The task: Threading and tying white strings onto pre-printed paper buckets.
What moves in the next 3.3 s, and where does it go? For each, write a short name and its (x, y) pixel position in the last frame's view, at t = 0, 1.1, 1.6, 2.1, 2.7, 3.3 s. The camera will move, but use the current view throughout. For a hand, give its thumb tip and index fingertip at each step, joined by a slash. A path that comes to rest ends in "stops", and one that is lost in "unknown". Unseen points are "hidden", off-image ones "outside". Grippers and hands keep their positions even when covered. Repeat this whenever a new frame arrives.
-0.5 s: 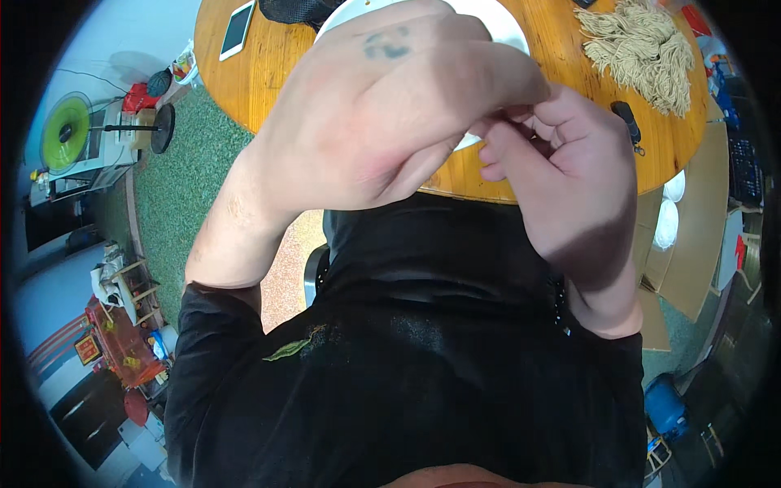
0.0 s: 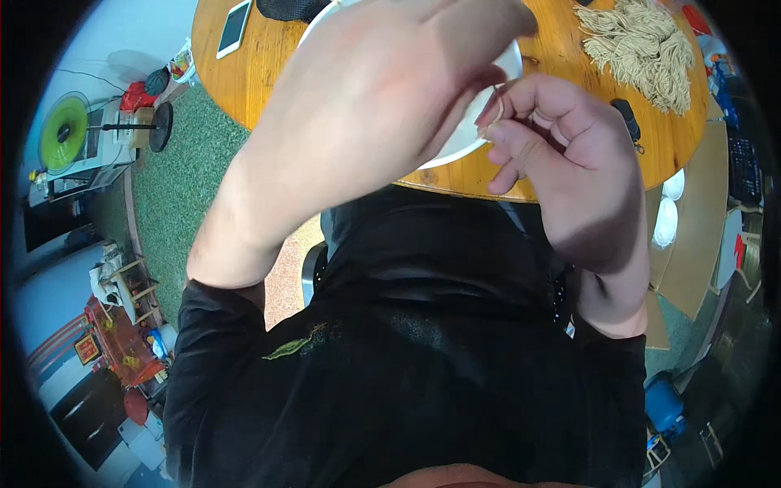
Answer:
short beige string: (498, 107) (528, 111) (529, 107) (533, 102) stops
left hand: (511, 103)/(551, 44) (487, 131)/(488, 116) (487, 125)/(487, 113) (489, 130)/(497, 114) (492, 114)/(500, 96) (509, 113)/(501, 107)
right hand: (502, 124)/(484, 118) (526, 130)/(516, 120) (533, 127)/(526, 119) (534, 126)/(533, 119) (527, 103)/(534, 96) (523, 102)/(537, 93)

